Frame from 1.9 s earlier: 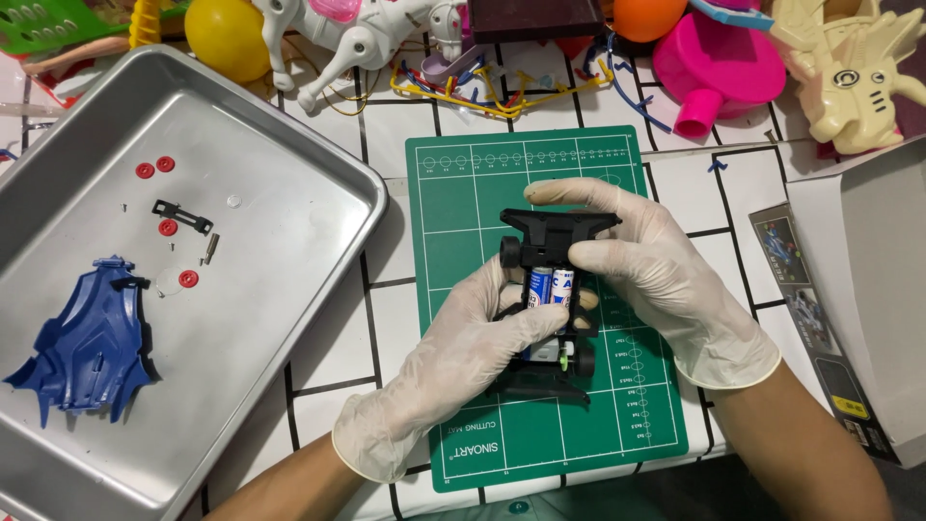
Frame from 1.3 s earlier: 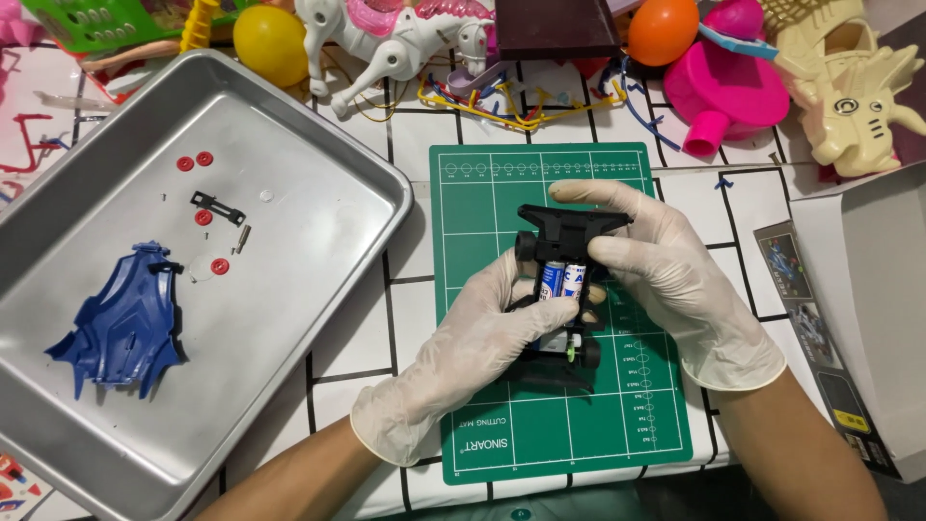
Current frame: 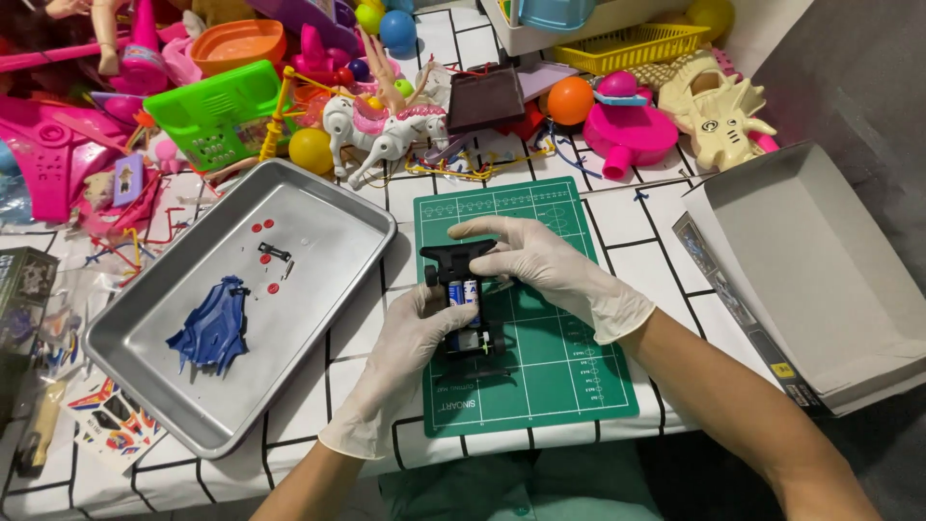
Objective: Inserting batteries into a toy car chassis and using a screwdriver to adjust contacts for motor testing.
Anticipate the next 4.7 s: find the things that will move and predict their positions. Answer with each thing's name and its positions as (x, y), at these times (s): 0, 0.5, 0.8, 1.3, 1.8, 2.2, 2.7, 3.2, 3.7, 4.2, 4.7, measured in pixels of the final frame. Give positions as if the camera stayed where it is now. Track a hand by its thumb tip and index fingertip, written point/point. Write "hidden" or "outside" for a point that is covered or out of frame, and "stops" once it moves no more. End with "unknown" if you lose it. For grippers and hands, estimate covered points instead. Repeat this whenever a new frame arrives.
black toy car chassis with batteries: (463, 304) (427, 327) (444, 328) (490, 327) (491, 317) (488, 322) (490, 329) (488, 330) (489, 320) (489, 310) (492, 288)
blue-handled screwdriver: (499, 289) (499, 289) (577, 239) hidden hidden hidden (621, 247) stops
left hand: (498, 308)/(483, 298) (450, 321)/(440, 312) (458, 323)/(445, 318) (504, 327)/(490, 317) (513, 323)/(449, 274) (503, 322)/(400, 229) (509, 331)/(422, 233) (493, 347)/(491, 322) (498, 356)/(499, 305) (508, 374)/(500, 308) (507, 352)/(496, 280)
right hand: (473, 267)/(457, 229) (500, 276)/(476, 254) (576, 252)/(564, 236) (488, 257)/(471, 250) (492, 254)/(472, 250) (484, 262)/(467, 258) (484, 270)/(469, 267) (489, 249)/(475, 243) (497, 254)/(482, 246) (499, 253)/(483, 242) (508, 236)/(493, 221)

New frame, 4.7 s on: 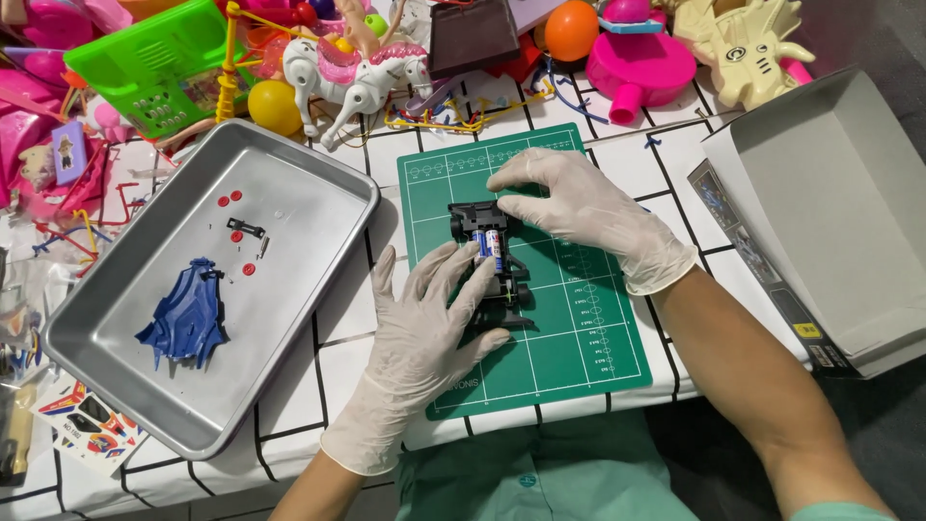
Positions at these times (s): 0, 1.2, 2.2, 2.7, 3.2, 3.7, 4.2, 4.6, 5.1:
left hand: (510, 331)/(495, 254) (465, 254)/(445, 194) (468, 206)/(485, 212) (472, 202)/(487, 208) (473, 217)/(485, 218) (445, 192)/(439, 162) (472, 223)/(446, 184) (492, 231)/(495, 225) (492, 229)/(495, 217)
right hand: (505, 202)/(488, 185) (510, 192)/(482, 185) (511, 203)/(476, 178) (511, 206)/(474, 182) (510, 211)/(473, 190) (522, 182)/(497, 167) (508, 210)/(475, 185) stops

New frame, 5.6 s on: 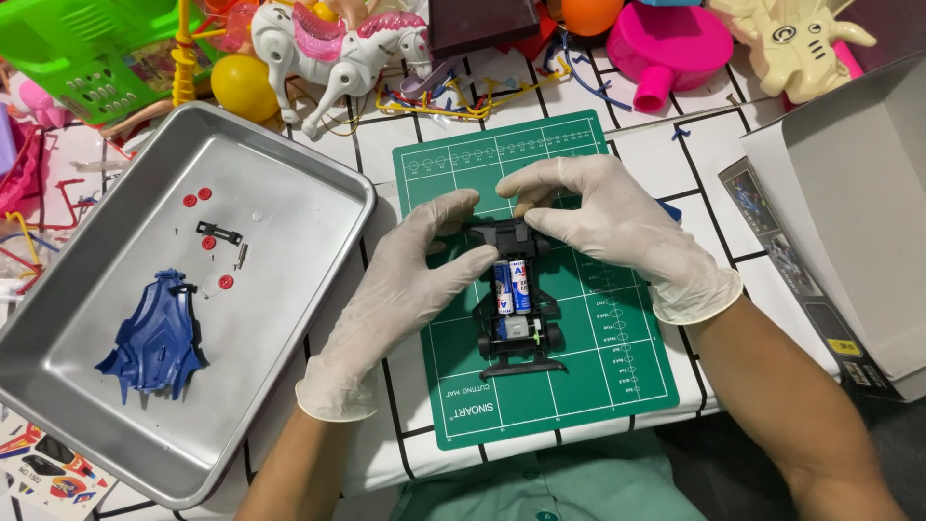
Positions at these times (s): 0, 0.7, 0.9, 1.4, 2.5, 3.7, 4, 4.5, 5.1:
left hand: (498, 250)/(472, 193) (522, 313)/(494, 202) (521, 316)/(495, 205) (471, 230)/(408, 147) (524, 290)/(478, 199) (528, 295)/(495, 216) (529, 296)/(496, 216) (515, 267)/(491, 237) (520, 274)/(490, 240)
right hand: (530, 216)/(495, 192) (530, 218)/(499, 192) (528, 222)/(498, 194) (527, 205)/(507, 183) (526, 204)/(498, 171) (528, 206)/(503, 171) (529, 205)/(503, 172) stops

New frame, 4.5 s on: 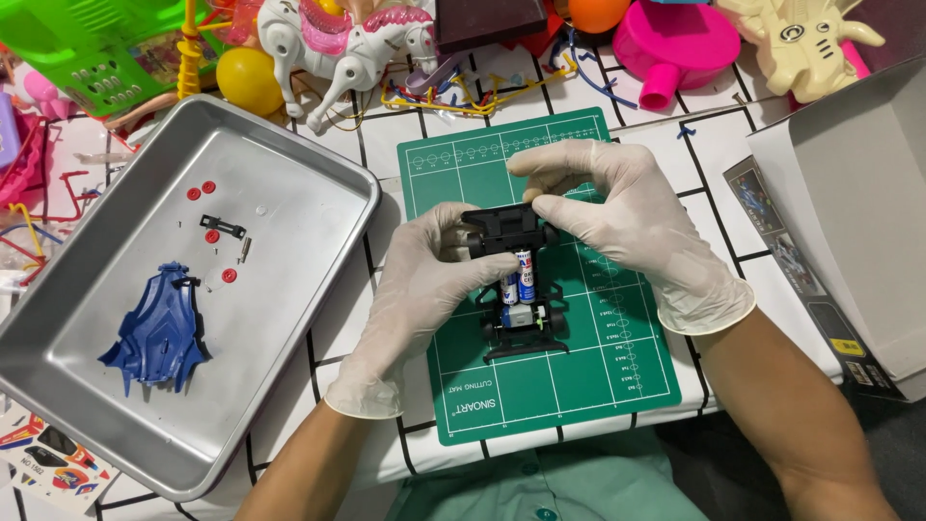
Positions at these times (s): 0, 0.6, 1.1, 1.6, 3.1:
black toy car chassis with batteries: (518, 281) (522, 289) (526, 273) (498, 240) (505, 235)
left hand: (520, 262)/(496, 232) (525, 269)/(496, 235) (553, 278)/(528, 251) (519, 236)/(504, 218) (512, 271)/(497, 210)
right hand: (534, 200)/(509, 167) (531, 206)/(506, 173) (541, 195)/(516, 151) (513, 237)/(496, 207) (498, 241)/(509, 227)

